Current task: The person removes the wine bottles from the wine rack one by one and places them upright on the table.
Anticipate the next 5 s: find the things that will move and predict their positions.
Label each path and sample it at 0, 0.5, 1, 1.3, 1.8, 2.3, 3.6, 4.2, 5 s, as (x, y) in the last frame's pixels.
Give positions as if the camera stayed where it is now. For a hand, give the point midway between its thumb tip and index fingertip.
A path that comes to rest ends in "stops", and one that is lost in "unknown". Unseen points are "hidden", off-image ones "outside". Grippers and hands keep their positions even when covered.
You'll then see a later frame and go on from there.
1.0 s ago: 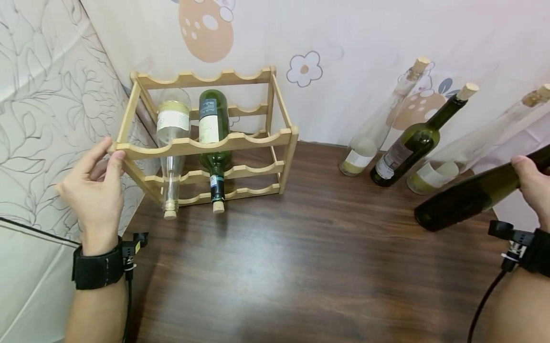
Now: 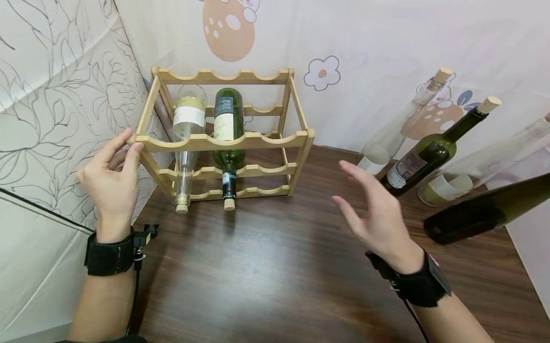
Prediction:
green wine bottle with cream and blue label: (229, 133) (229, 133) (229, 133) (229, 133) (229, 133) (228, 130) (228, 153) (234, 180) (300, 194)
right hand: (350, 181) (287, 194) (251, 193) (237, 188) (235, 177) (235, 174) (239, 186) (249, 214) (341, 210)

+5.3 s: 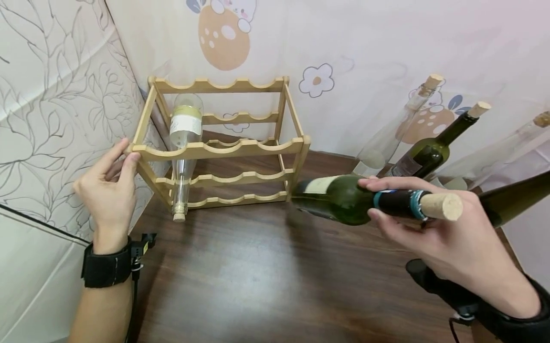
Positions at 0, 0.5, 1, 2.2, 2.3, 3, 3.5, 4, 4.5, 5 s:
green wine bottle with cream and blue label: (351, 199) (418, 199) (447, 207) (467, 202) (464, 201) (449, 197) stops
left hand: (136, 143) (136, 145) (132, 146) (130, 152) stops
right hand: (381, 204) (451, 182) (496, 188) (528, 188) (524, 185) (499, 182) (519, 165) (344, 199) (226, 208) (192, 193)

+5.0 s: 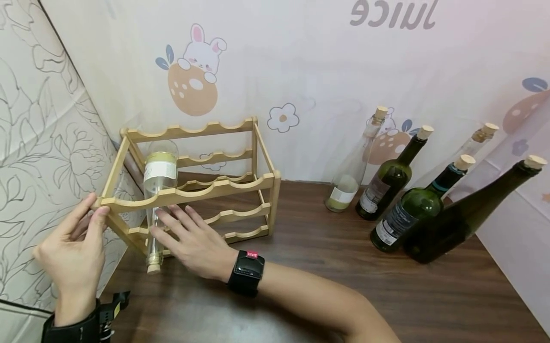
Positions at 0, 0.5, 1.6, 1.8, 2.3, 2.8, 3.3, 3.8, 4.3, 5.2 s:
clear wine bottle with white and yellow label: (159, 191) (157, 192) (159, 190) (158, 190) (156, 201) (153, 223) (152, 267) (188, 301) (285, 283) (372, 203)
right hand: (169, 235) (159, 240) (155, 228) (152, 230) (153, 240) (147, 272) (154, 333) outside (307, 286) (384, 174)

